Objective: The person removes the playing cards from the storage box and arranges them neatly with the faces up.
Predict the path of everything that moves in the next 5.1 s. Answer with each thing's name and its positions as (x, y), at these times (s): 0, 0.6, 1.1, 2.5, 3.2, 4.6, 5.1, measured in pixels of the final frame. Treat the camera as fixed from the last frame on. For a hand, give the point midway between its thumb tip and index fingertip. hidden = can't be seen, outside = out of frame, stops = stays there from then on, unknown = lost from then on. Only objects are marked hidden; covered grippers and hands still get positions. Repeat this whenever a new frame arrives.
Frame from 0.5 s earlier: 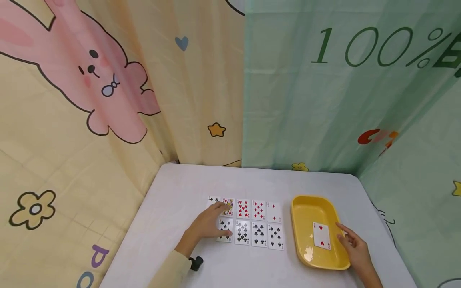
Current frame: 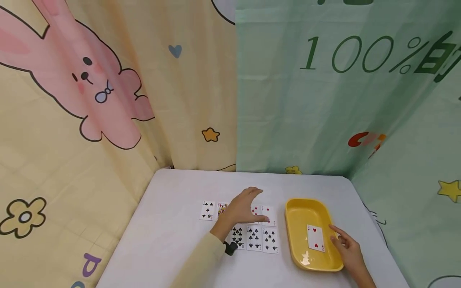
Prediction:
two of hearts playing card: (316, 238) (316, 238) (316, 238) (316, 241) (316, 236) (235, 214) (205, 225)
left hand: (265, 206) (308, 221) (315, 235) (314, 246) (316, 238) (232, 215) (202, 227)

